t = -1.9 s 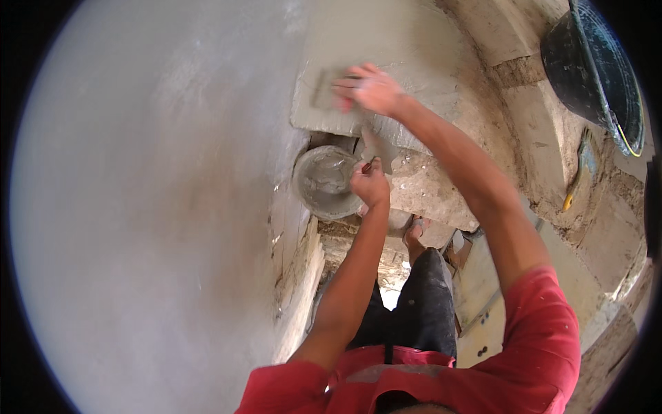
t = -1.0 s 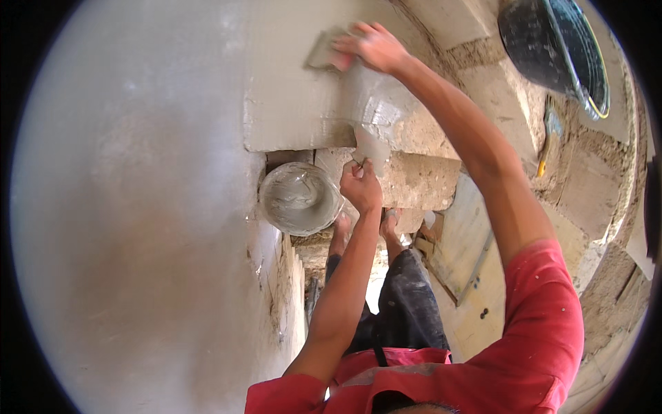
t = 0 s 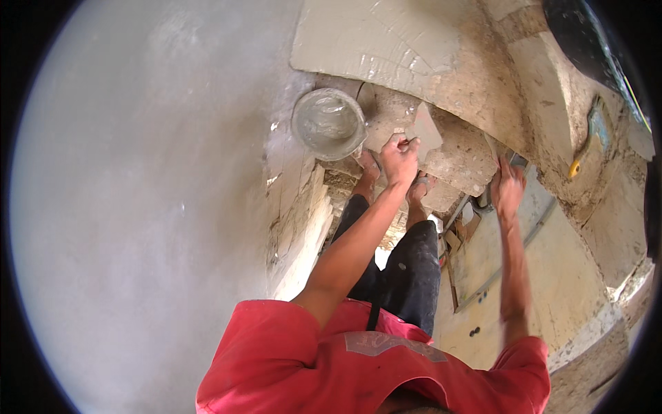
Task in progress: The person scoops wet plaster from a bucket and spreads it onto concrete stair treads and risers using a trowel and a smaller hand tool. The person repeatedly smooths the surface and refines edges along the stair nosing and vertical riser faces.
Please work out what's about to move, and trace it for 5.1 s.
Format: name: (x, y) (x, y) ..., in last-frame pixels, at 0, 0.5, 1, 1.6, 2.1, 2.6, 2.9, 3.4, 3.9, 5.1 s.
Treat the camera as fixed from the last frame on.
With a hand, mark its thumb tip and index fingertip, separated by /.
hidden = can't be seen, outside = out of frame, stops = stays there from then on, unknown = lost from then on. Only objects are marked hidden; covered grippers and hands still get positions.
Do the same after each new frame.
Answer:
plaster-coated red plastic scraper: (493, 155) (344, 118) (344, 117) (321, 129) (372, 100) (483, 36) (486, 45) (462, 36) (469, 5) outside
plaster-coated flat scraper: (424, 130) (309, 164) (313, 167) (313, 169) (335, 138) (421, 102) (418, 99) (420, 91) (419, 84) (419, 80)
left hand: (412, 141)/(407, 139) (300, 165)/(301, 166) (308, 162)/(310, 162) (303, 166)/(306, 162) (322, 139)/(322, 137) (412, 102)/(411, 100) (411, 102)/(408, 103) (415, 94)/(411, 95) (413, 87)/(409, 89) (413, 84)/(409, 86)
right hand: (498, 172)/(498, 156) (341, 127)/(350, 131) (335, 124)/(342, 127) (325, 127)/(325, 129) (385, 106)/(380, 102) (485, 57)/(487, 41) (492, 69)/(490, 48) (459, 54)/(461, 35) (461, 31)/(461, 15) outside

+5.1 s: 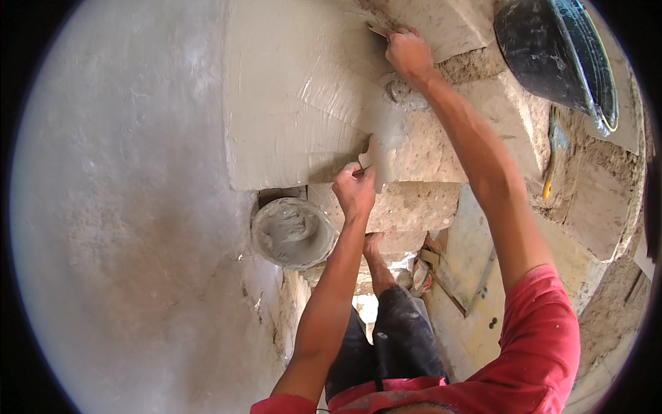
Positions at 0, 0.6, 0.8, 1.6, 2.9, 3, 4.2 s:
plaster-coated red plastic scraper: (381, 29) (419, 127) (440, 109) (435, 89) (446, 138) (440, 144) (426, 122)
plaster-coated flat scraper: (374, 160) (379, 160) (387, 161) (380, 169) (380, 186) (380, 187) (372, 180)
left hand: (371, 168)/(365, 169) (373, 169)/(369, 172) (377, 170)/(372, 172) (372, 174)/(369, 177) (371, 189)/(368, 191) (373, 189)/(369, 191) (364, 185)/(360, 187)
right hand: (390, 49)/(389, 45) (440, 155)/(432, 140) (447, 135)/(445, 117) (433, 117)/(427, 102) (444, 162)/(445, 148) (440, 165)/(440, 150) (429, 140)/(425, 131)

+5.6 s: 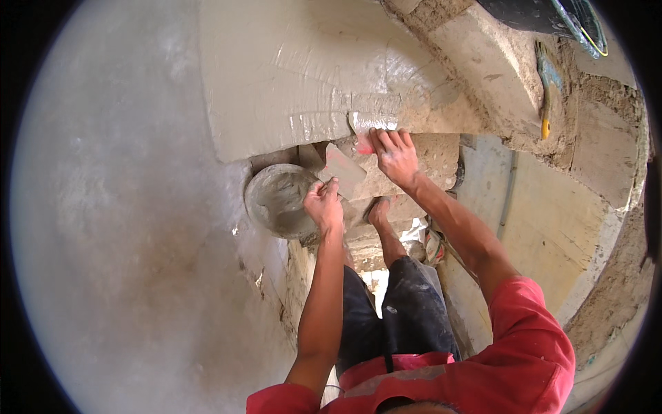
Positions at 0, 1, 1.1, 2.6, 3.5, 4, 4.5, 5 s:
plaster-coated red plastic scraper: (371, 129) (326, 147) (346, 124) (410, 117) (407, 116) (317, 173) (296, 181) (286, 192)
plaster-coated flat scraper: (341, 170) (329, 189) (325, 190) (329, 186) (323, 168) (276, 225) (284, 239) (287, 235)
left hand: (334, 179)/(332, 184) (321, 199)/(321, 202) (318, 198)/(318, 201) (319, 196)/(319, 197) (315, 177)/(313, 182) (271, 232)/(271, 233) (277, 244)/(277, 242) (278, 241)/(279, 238)
right hand: (383, 149)/(373, 130) (345, 153)/(341, 136) (358, 144)/(355, 127) (416, 142)/(414, 123) (408, 136)/(410, 120) (315, 176)/(311, 167) (294, 192)/(301, 192) (279, 199)/(281, 198)

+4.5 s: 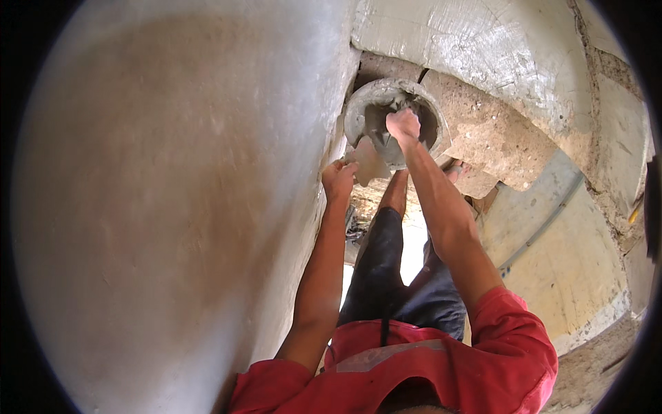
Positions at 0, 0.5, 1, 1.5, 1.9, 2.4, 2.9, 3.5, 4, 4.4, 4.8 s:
plaster-coated red plastic scraper: (399, 106) (385, 112) (382, 129) (585, 155) (536, 120) (516, 109) (549, 130) (566, 154) (555, 103) (513, 83) (546, 87)
plaster-coated flat scraper: (366, 161) (371, 159) (365, 199) (509, 136) (504, 113) (492, 100) (492, 96) (492, 93) (453, 72) (460, 74) (459, 76)
left hand: (356, 164)/(355, 161) (360, 161)/(361, 158) (354, 203)/(353, 202) (502, 137)/(493, 134) (498, 111)/(493, 118) (487, 99)/(478, 101) (485, 95)/(479, 97) (487, 92)/(476, 87) (447, 70)/(433, 70) (455, 72)/(441, 72) (451, 75)/(438, 79)
right hand: (393, 116)/(398, 119) (375, 116)/(375, 116) (392, 132)/(390, 139) (582, 157)/(581, 150) (532, 141)/(539, 129) (502, 126)/(510, 118) (539, 143)/(556, 136) (550, 162)/(564, 160) (546, 121)/(554, 107) (505, 102)/(511, 87) (536, 100)/(541, 84)

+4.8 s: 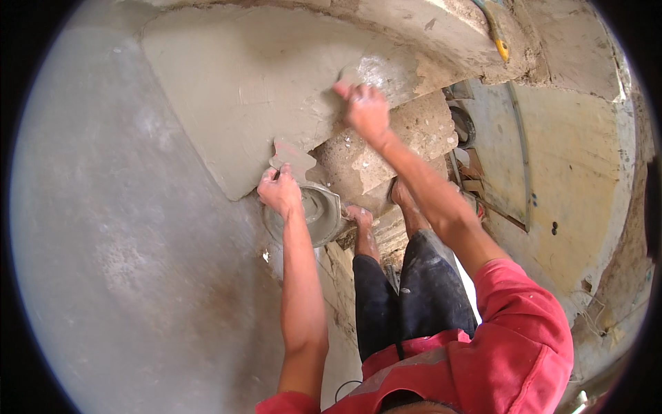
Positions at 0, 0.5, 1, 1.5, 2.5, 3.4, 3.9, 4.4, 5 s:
plaster-coated red plastic scraper: (350, 83) (361, 84) (389, 52) (280, 155) (249, 167) (306, 137) (376, 95) (378, 88) (361, 75)
plaster-coated flat scraper: (292, 158) (294, 160) (276, 163) (251, 185) (236, 189) (284, 158) (306, 109) (353, 123) (304, 158)
left hand: (286, 166)/(284, 175) (286, 168)/(285, 176) (271, 172)/(269, 177) (245, 192)/(245, 198) (237, 198)/(234, 201) (271, 160)/(272, 155) (280, 122)/(279, 112) (343, 132)/(337, 127) (299, 168)/(298, 172)
right hand: (355, 100)/(344, 86) (357, 107)/(361, 85) (395, 63)/(385, 50) (286, 171)/(282, 152) (255, 178)/(259, 166) (333, 143)/(332, 131) (400, 109)/(400, 96) (390, 90)/(374, 77) (375, 93)/(370, 77)

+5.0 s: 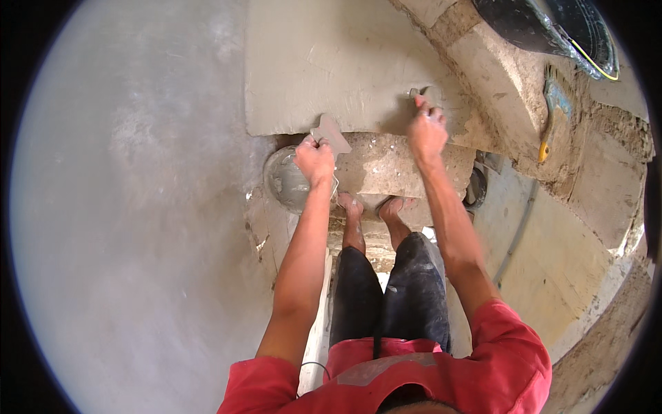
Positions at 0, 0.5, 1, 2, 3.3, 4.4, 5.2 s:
plaster-coated red plastic scraper: (419, 97) (325, 104) (268, 111) (416, 92) (363, 200) (300, 168) (295, 190)
plaster-coated flat scraper: (331, 135) (281, 146) (267, 149) (296, 134) (288, 219) (294, 205) (288, 220)
left hand: (322, 140)/(319, 143) (275, 151)/(275, 158) (268, 156)/(268, 162) (287, 133)/(285, 142) (280, 224)/(279, 223) (287, 208)/(288, 202) (281, 227)/(282, 224)
right hand: (421, 119)/(425, 104) (313, 124)/(321, 108) (275, 116)/(281, 114) (412, 88)/(415, 90) (371, 205)/(375, 191) (301, 174)/(303, 168) (306, 184)/(304, 180)

